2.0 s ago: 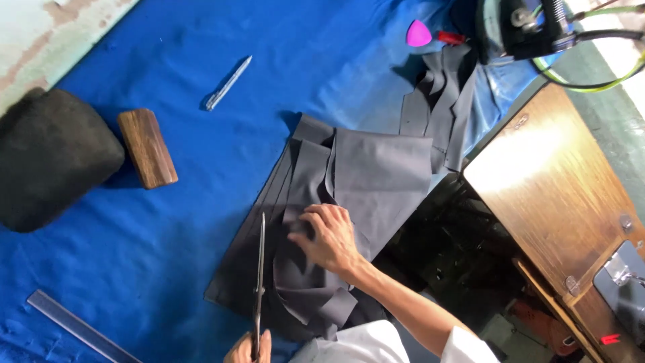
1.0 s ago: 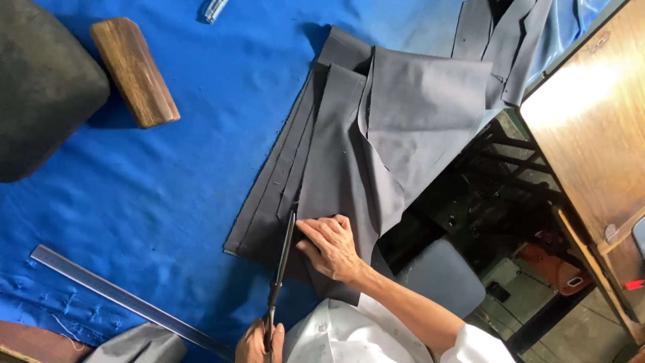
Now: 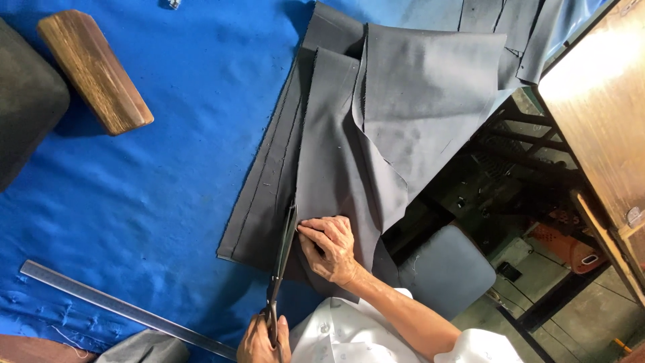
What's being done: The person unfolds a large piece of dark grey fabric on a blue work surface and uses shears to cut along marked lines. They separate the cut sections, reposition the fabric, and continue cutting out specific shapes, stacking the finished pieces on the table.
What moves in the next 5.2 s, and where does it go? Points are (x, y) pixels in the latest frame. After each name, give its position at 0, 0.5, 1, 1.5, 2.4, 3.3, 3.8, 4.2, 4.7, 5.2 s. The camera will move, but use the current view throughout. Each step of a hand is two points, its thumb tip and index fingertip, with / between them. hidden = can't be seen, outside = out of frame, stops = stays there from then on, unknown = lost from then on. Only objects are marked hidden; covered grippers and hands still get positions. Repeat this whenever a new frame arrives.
large metal tailor's shears: (277, 277) (282, 267) (285, 259) (288, 243) (293, 219) (296, 191) (299, 172) (300, 169) (289, 165) (177, 237)
long dark grey fabric panel: (329, 166) (329, 164) (332, 166) (331, 166) (332, 170) (330, 171) (331, 171) (333, 174) (325, 166) (324, 185)
left hand: (283, 317)/(273, 321) (286, 308)/(282, 317) (290, 298)/(285, 308) (290, 285)/(287, 294) (295, 258)/(288, 278) (299, 235)/(293, 249) (302, 219)/(295, 231) (302, 214)/(298, 229) (292, 209)/(292, 232) (221, 261)/(206, 283)
right hand: (301, 232)/(298, 231) (300, 232)/(297, 229) (301, 231)/(299, 229) (299, 229)/(297, 226) (303, 225)/(303, 221) (303, 226)/(305, 223) (305, 226)/(310, 228) (305, 230)/(309, 230) (303, 220)/(306, 222) (364, 183)/(390, 149)

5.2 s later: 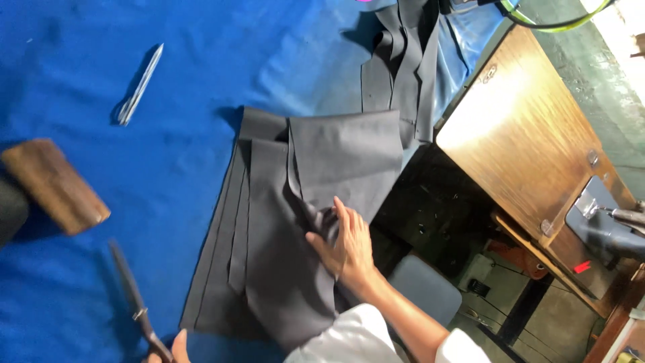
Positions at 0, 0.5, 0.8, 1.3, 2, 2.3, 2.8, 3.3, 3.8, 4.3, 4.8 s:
long dark grey fabric panel: (277, 242) (277, 242) (277, 242) (274, 238) (280, 249) (269, 207) (224, 192) stops
dark grey fabric panel with chalk writing: (343, 166) (343, 166) (343, 166) (343, 171) (348, 171) (347, 159) (340, 114) (336, 110) (312, 142) (314, 139) (315, 136)
large folded dark grey fabric: (217, 257) (217, 257) (217, 257) (217, 257) (229, 243) (219, 189) (179, 141) stops
left hand: (187, 330)/(172, 356) (200, 354)/(172, 356) (276, 328)/(274, 321) (338, 268)/(335, 279) (275, 306)/(243, 343) (246, 269)/(238, 278) (286, 274)/(284, 271) (303, 243)/(300, 236) (225, 253)/(239, 260) (284, 233)/(281, 222) (278, 252)/(283, 256)
right hand: (310, 239)/(329, 206) (291, 298)/(287, 288) (368, 235)/(366, 229) (331, 133)/(340, 97) (317, 154)/(331, 128) (322, 102)/(338, 86) (329, 174)/(325, 165) (326, 169)/(312, 147) (321, 187)/(320, 179) (290, 203)/(278, 230) (281, 221)/(278, 230)

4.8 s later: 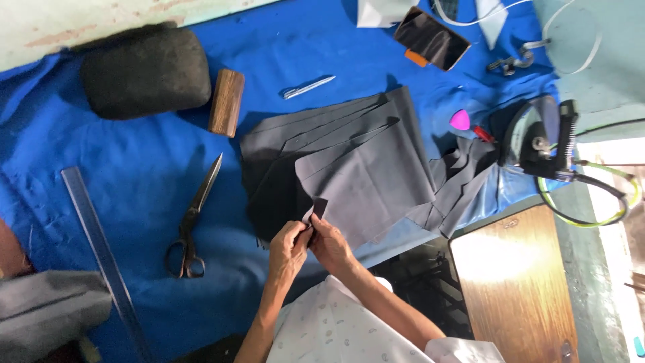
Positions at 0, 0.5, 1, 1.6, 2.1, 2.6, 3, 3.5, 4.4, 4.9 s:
large metal tailor's shears: (192, 215) (192, 215) (192, 215) (192, 215) (192, 215) (192, 215) (192, 215) (192, 215) (189, 214) (166, 254)
long dark grey fabric panel: (282, 182) (282, 182) (314, 177) (336, 144) (296, 196) (259, 233) (215, 248) (235, 233) stops
dark grey fabric panel with chalk writing: (363, 187) (394, 195) (423, 187) stops
left hand: (310, 227)/(310, 233) (254, 214)/(245, 212) (277, 207)/(262, 195) (282, 205)/(278, 190) (232, 274)/(233, 266) (217, 314)/(219, 305) (151, 310)/(155, 300) (225, 318)/(225, 308) (178, 256)/(180, 244) (165, 298)/(149, 320)
right hand: (315, 217)/(308, 221) (446, 220)/(456, 227) (342, 215)/(351, 209) (356, 223)/(348, 221) (306, 246)/(305, 252) (348, 232)/(326, 231) (294, 215)/(277, 222) (289, 205)/(312, 219) (184, 318)/(197, 310) (203, 302)/(201, 300)

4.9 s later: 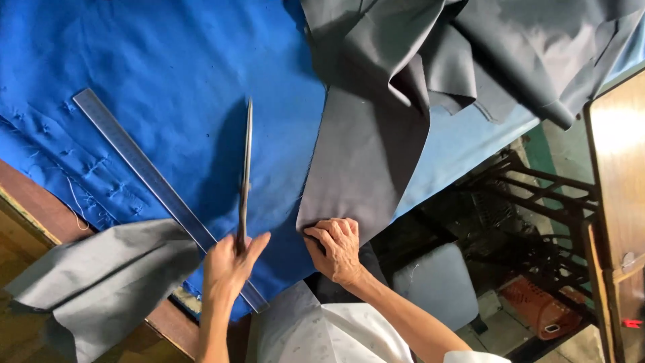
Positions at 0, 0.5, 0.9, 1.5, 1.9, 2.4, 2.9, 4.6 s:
large metal tailor's shears: (245, 187) (275, 300) (280, 278) (286, 268) (287, 257) (290, 243) (297, 226) (238, 160)
left hand: (265, 236)/(254, 262) (277, 347)/(267, 342) (276, 327)/(276, 327) (281, 311)/(281, 318) (283, 302)/(284, 315) (285, 293)/(283, 303) (286, 278)/(287, 291) (255, 221)/(244, 251)
right hand: (308, 232)/(307, 230) (308, 229)/(307, 229) (309, 230)/(305, 231) (307, 229)/(306, 231) (307, 228)/(306, 229) (306, 226)/(307, 228) (311, 225)/(312, 227) (309, 241)/(313, 247)

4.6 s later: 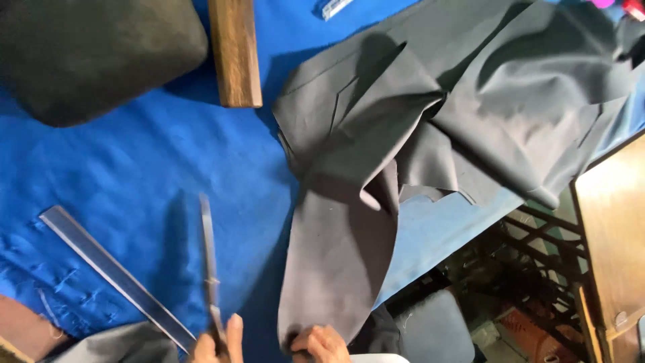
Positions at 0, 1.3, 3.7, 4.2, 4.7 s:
large metal tailor's shears: (212, 282) outside (312, 307) stops
long dark grey fabric panel: (348, 212) (356, 221) hidden (393, 146) (387, 128)
dark grey fabric panel with chalk writing: (529, 106) (529, 106) (471, 105) (470, 95) (463, 124)
left hand: (236, 319)/(224, 353) outside unknown
right hand: (292, 344)/(296, 350) (301, 293)/(303, 293) (557, 211)/(553, 202) outside outside

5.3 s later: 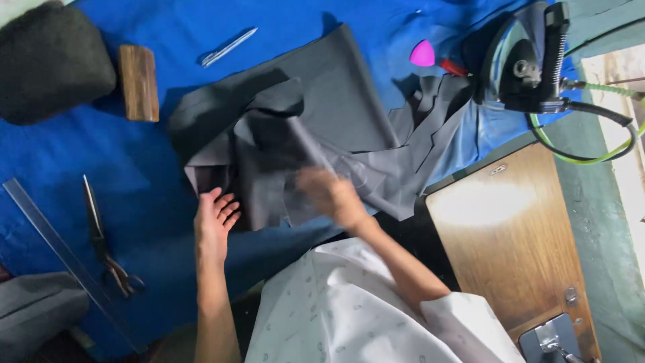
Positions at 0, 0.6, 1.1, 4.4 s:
dark grey fabric panel with chalk writing: (307, 171) (266, 194) (225, 235) (130, 232)
left hand: (204, 196)/(220, 190) (160, 236)/(170, 242) (61, 299)/(86, 296) unknown
right hand: (310, 190)/(308, 180) (375, 176)/(372, 173) (356, 182)/(379, 159) (293, 204)/(286, 198)

